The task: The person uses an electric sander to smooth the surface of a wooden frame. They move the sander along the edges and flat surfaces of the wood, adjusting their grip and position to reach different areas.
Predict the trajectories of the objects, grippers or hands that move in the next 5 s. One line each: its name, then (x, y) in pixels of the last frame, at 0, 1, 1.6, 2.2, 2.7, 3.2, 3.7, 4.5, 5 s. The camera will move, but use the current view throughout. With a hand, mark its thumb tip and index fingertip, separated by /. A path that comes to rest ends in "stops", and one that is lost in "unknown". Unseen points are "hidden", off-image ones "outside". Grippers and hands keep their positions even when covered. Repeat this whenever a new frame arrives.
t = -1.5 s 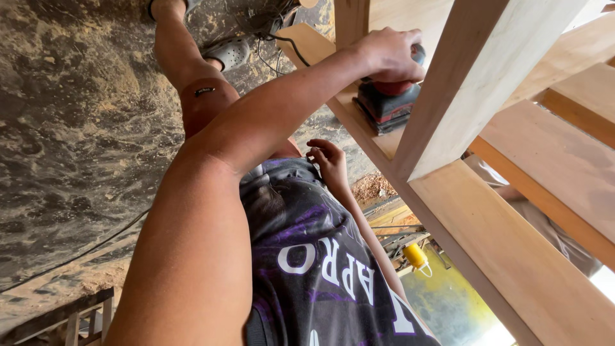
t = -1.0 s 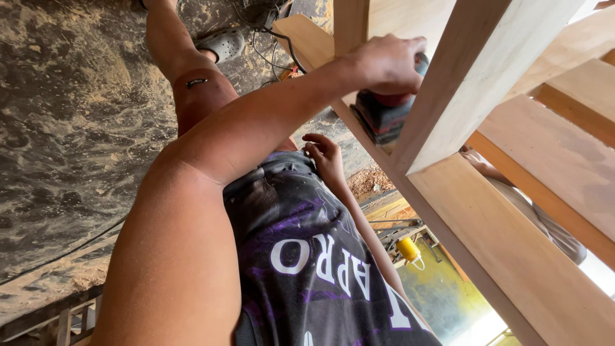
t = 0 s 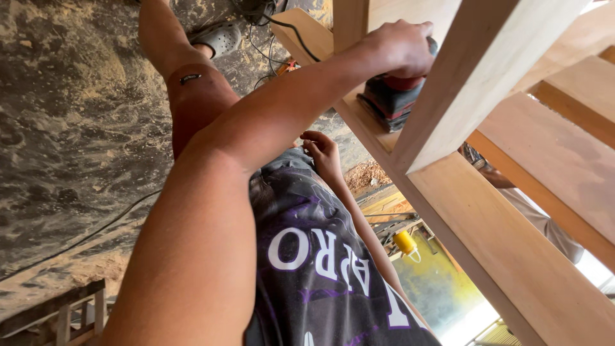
red and black electric palm sander: (396, 92) (399, 81) (401, 79) (404, 78) (415, 75) (407, 75) (409, 76) (372, 75) (362, 68)
left hand: (430, 70)/(426, 26) (426, 57)/(426, 17) (426, 56)/(427, 12) (432, 56)/(431, 11) (443, 52)/(446, 9) (435, 52)/(436, 12) (437, 53)/(438, 12) (383, 54)/(381, 27) (363, 44)/(350, 34)
right hand: (307, 142)/(304, 135) (312, 148)/(309, 140) (310, 149)/(306, 141) (309, 149)/(305, 140) (311, 151)/(307, 143) (314, 149)/(310, 140) (313, 148)/(308, 139) (317, 154)/(313, 145) (310, 158)/(306, 150)

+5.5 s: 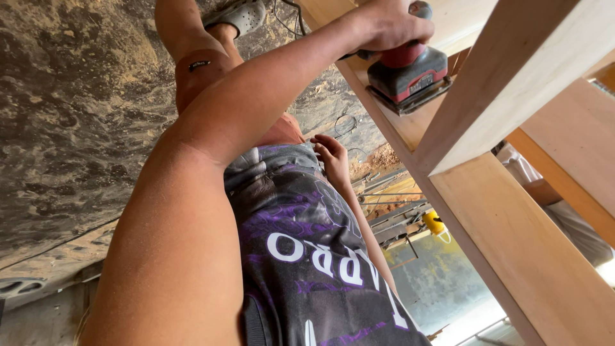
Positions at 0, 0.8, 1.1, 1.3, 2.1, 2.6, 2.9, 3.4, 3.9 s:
red and black electric palm sander: (406, 65) (433, 62) (444, 58) (442, 59) (446, 53) (446, 54) (445, 54) (451, 52) (450, 56)
left hand: (425, 41)/(413, 37) (466, 38)/(462, 16) (478, 37)/(478, 4) (471, 38)/(474, 4) (474, 24)/outside (482, 26)/outside (475, 28)/outside (484, 24)/outside (478, 28)/outside
right hand: (319, 145)/(316, 136) (322, 144)/(319, 136) (323, 141)/(318, 133) (326, 141)/(322, 133) (327, 139)/(323, 130) (330, 139)/(327, 130) stops

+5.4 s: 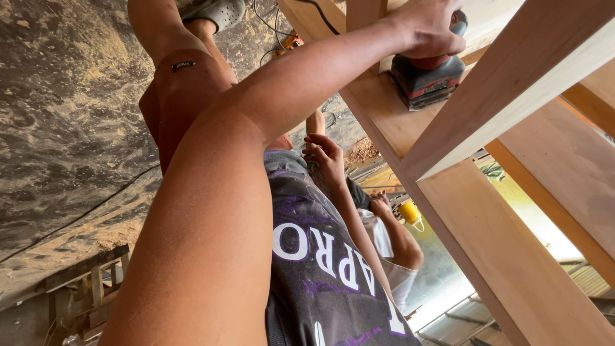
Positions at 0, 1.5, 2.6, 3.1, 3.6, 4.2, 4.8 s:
red and black electric palm sander: (429, 69) (430, 70) (416, 81) (417, 77) (416, 80) (378, 95) (341, 55)
left hand: (463, 45)/(458, 13) (458, 48)/(444, 35) (440, 54)/(441, 28) (445, 50)/(440, 25) (446, 53)/(436, 29) (395, 80)/(389, 56) (360, 36)/(352, 11)
right hand: (313, 145)/(310, 135) (312, 149)/(309, 140) (313, 150)/(310, 139) (312, 148)/(309, 138) (310, 146)/(307, 137) (312, 144)/(309, 134) (298, 151)/(295, 142)

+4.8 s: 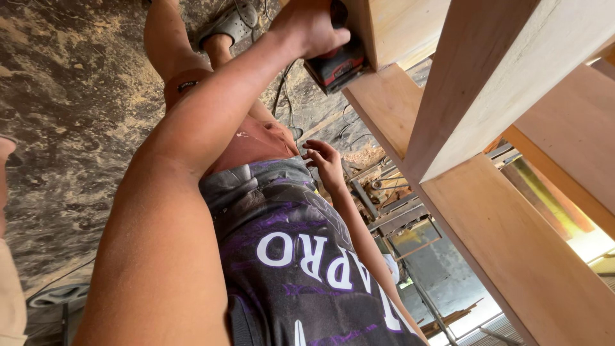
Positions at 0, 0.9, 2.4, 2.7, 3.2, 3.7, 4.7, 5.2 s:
red and black electric palm sander: (333, 54) (327, 47) (381, 91) (404, 97) (406, 82) (399, 88) (350, 79) (352, 98)
left hand: (350, 32)/(340, 7) (345, 24)/(331, 13) (396, 72)/(377, 25) (427, 74)/(407, 33) (426, 61)/(408, 21) (423, 65)/(398, 25) (375, 50)/(362, 39) (359, 73)/(334, 52)
right hand: (310, 150)/(307, 142) (309, 148)/(306, 139) (320, 136)/(317, 126) (323, 143)/(320, 134) (327, 138)/(324, 128) (328, 139)/(324, 130) (310, 124)/(309, 114) (298, 125)/(296, 117)

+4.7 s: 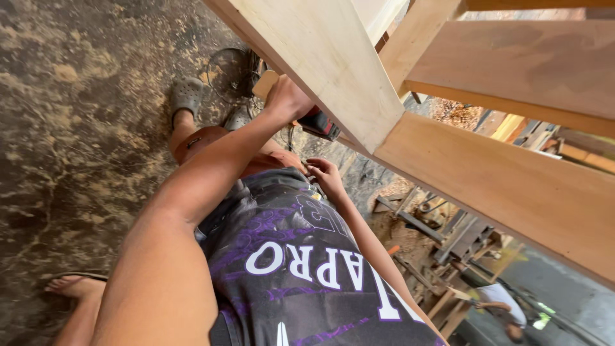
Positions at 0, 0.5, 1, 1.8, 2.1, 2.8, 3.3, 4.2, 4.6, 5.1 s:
red and black electric palm sander: (312, 115) (314, 125) (299, 128) (294, 111) (287, 104) (217, 77) (196, 124) (364, 107) (343, 57) hidden
left hand: (317, 88)/(308, 86) (305, 104)/(287, 101) (283, 124)/(272, 123) (293, 88)/(274, 75) (285, 81)/(270, 74) (202, 69)/(181, 49) (191, 135)/(178, 88) (366, 119)/(395, 73) (314, 113)/(375, 15) unknown
right hand: (309, 165)/(305, 159) (301, 172)/(299, 167) (303, 174)/(300, 170) (307, 176)/(304, 172) (297, 179)/(296, 174) (257, 184)/(257, 178) (248, 164)/(246, 155) (390, 159)/(402, 116) (352, 28)/(390, 36) unknown

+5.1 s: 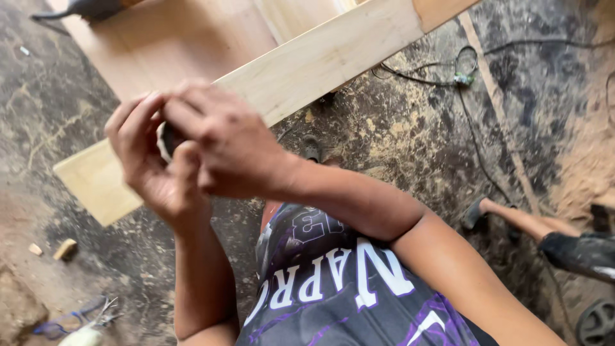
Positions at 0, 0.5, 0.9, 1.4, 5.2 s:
red and black electric palm sander: (178, 140) (277, 91) (305, 72) (310, 76) (306, 79)
left hand: (193, 146)/(161, 103) (281, 104)/(270, 73) (300, 145)/(301, 147) (358, 171)/(364, 179) (308, 112)/(292, 61)
right hand: (183, 155)/(167, 108) (259, 106)/(264, 73) (286, 86)/(296, 41) (292, 91)/(304, 44) (323, 52)/(328, 57)

